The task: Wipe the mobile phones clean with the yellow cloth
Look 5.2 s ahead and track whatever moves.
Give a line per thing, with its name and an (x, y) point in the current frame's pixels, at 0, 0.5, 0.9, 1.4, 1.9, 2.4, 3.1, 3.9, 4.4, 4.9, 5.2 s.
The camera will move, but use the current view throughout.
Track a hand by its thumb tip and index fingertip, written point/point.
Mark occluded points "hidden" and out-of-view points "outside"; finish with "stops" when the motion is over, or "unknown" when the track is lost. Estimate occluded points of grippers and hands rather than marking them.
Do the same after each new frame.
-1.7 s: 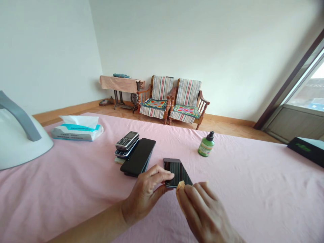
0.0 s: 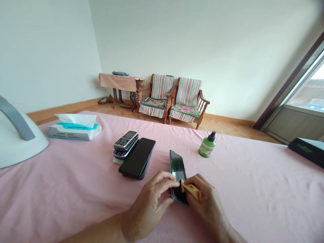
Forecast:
teal smartphone: (179, 174) (178, 177) (179, 174) (183, 174) (183, 173) (178, 179) (181, 185) (182, 184) (180, 182) stops
yellow cloth: (192, 191) (201, 198) (193, 198) (202, 191) (215, 183) (207, 184) (210, 174) (218, 172) (193, 187) stops
left hand: (167, 199)/(181, 186) (175, 197)/(183, 194) (175, 189)/(178, 182) (166, 181)/(173, 169) (162, 183)/(171, 173) (168, 186)/(173, 185) (171, 194)/(179, 192) (171, 191)/(179, 187) (174, 191)/(180, 190) (173, 189)/(180, 186) (175, 190)/(182, 187)
right hand: (190, 192)/(185, 190) (198, 197)/(194, 194) (196, 198)/(188, 182) (201, 191)/(195, 179) (210, 184)/(204, 173) (203, 169)/(201, 170) (207, 175)/(204, 170) (213, 173)/(210, 166) (194, 188)/(184, 179) (195, 184)/(187, 175) (193, 185)/(185, 178)

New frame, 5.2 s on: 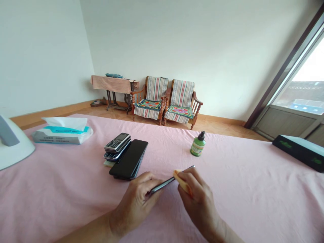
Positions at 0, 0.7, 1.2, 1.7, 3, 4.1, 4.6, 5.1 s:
teal smartphone: (169, 181) (169, 178) (170, 179) (174, 180) (170, 178) (171, 176) (177, 172) (184, 159)
yellow cloth: (183, 183) (193, 173) (184, 178) (171, 188) (199, 170) (196, 184) (202, 180) (205, 181)
left hand: (164, 189)/(171, 185) (163, 187)/(168, 186) (164, 187)/(170, 187) (163, 190)/(171, 187) (162, 189)/(171, 181) (161, 183)/(165, 176) (158, 187)/(162, 179) (158, 190)/(165, 180)
right hand: (181, 183)/(174, 177) (189, 175)/(184, 168) (183, 181)/(175, 174) (175, 192)/(165, 183) (195, 168)/(193, 164) (188, 170)/(188, 171) (196, 166)/(194, 166) (198, 163)/(201, 168)

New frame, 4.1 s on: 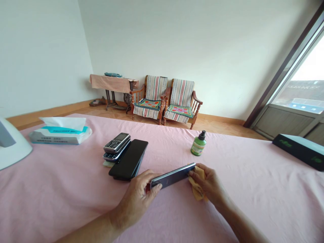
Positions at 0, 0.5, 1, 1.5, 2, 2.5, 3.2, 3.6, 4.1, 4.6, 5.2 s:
teal smartphone: (173, 176) (178, 172) (185, 159) (179, 164) (170, 174) (165, 179) (171, 196) stops
yellow cloth: (197, 185) (204, 180) (207, 182) (201, 191) (186, 215) (180, 218) (179, 185) (174, 186) (170, 170) (168, 167) (166, 168)
left hand: (162, 184)/(167, 177) (159, 188)/(163, 179) (160, 191)/(166, 181) (161, 189)/(165, 175) (163, 185)/(159, 169) (162, 183)/(154, 166) (164, 219)/(170, 184) (161, 231)/(173, 207) (167, 238)/(174, 211) (166, 236)/(173, 212) (167, 234)/(174, 212)
right hand: (189, 171)/(189, 172) (198, 166)/(196, 166) (200, 163)/(202, 169) (193, 169)/(198, 179) (175, 192)/(178, 194) (170, 207)/(169, 205) (179, 186)/(177, 191) (177, 188)/(173, 196) (174, 171)/(171, 178) (172, 167)/(169, 173) (171, 168)/(168, 176)

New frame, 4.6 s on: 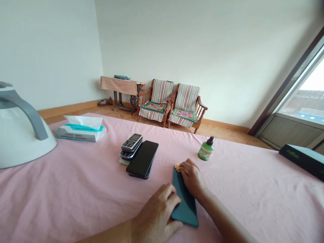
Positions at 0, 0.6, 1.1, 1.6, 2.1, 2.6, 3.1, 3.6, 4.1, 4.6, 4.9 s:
right hand: (182, 168)/(179, 173) (181, 169)/(178, 176) (180, 168)/(177, 174) (181, 168)/(177, 173) (181, 166)/(176, 168) (181, 165)/(175, 167) (180, 169)/(174, 170) (177, 167)/(175, 174) (180, 167)/(177, 173) (181, 169)/(179, 174) (182, 166)/(178, 171)

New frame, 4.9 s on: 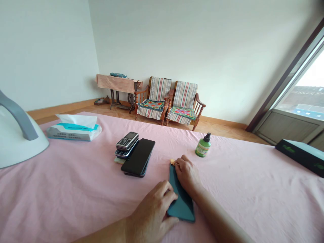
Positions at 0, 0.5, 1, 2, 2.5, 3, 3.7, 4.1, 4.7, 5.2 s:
yellow cloth: (173, 162) (174, 163) (174, 164) (176, 161) (174, 162) (171, 167) (171, 198) (176, 206) (179, 208) (185, 198)
left hand: (176, 224)/(183, 205) (176, 224)/(182, 206) (177, 224)/(183, 205) (176, 226)/(182, 205) (176, 227)/(182, 206) (176, 226)/(178, 195) (174, 231)/(176, 181) (178, 232)/(176, 184) (179, 230)/(176, 184) (181, 232)/(177, 183)
right hand: (178, 164)/(175, 169) (179, 166)/(175, 168) (178, 166)/(173, 167) (179, 165)/(176, 172) (176, 167)/(171, 172) (173, 170)/(170, 176) (177, 204)/(169, 209) (181, 212)/(172, 221) (188, 216)/(177, 224) (192, 202)/(183, 206)

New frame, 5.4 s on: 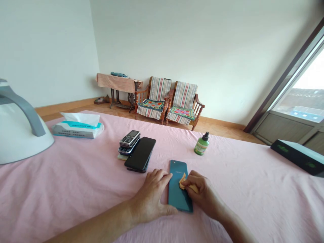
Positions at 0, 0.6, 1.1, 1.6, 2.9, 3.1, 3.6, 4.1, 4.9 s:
yellow cloth: (185, 183) (184, 164) (192, 185) (184, 167) (176, 162) (177, 170) (175, 168) (171, 180) (188, 180)
left hand: (179, 220)/(177, 179) (177, 217)/(175, 179) (177, 219)/(176, 179) (176, 215)/(175, 177) (175, 215)/(175, 180) (175, 215)/(175, 181) (174, 215)/(175, 182) (175, 214)/(174, 179) (178, 220)/(176, 184)
right hand: (188, 190)/(182, 192) (184, 165)/(181, 167) (194, 187)/(188, 187) (185, 170)/(181, 172) (180, 167)/(174, 168) (179, 171)/(174, 172) (179, 171)/(172, 172) (179, 189)/(171, 192) (185, 178)/(183, 182)

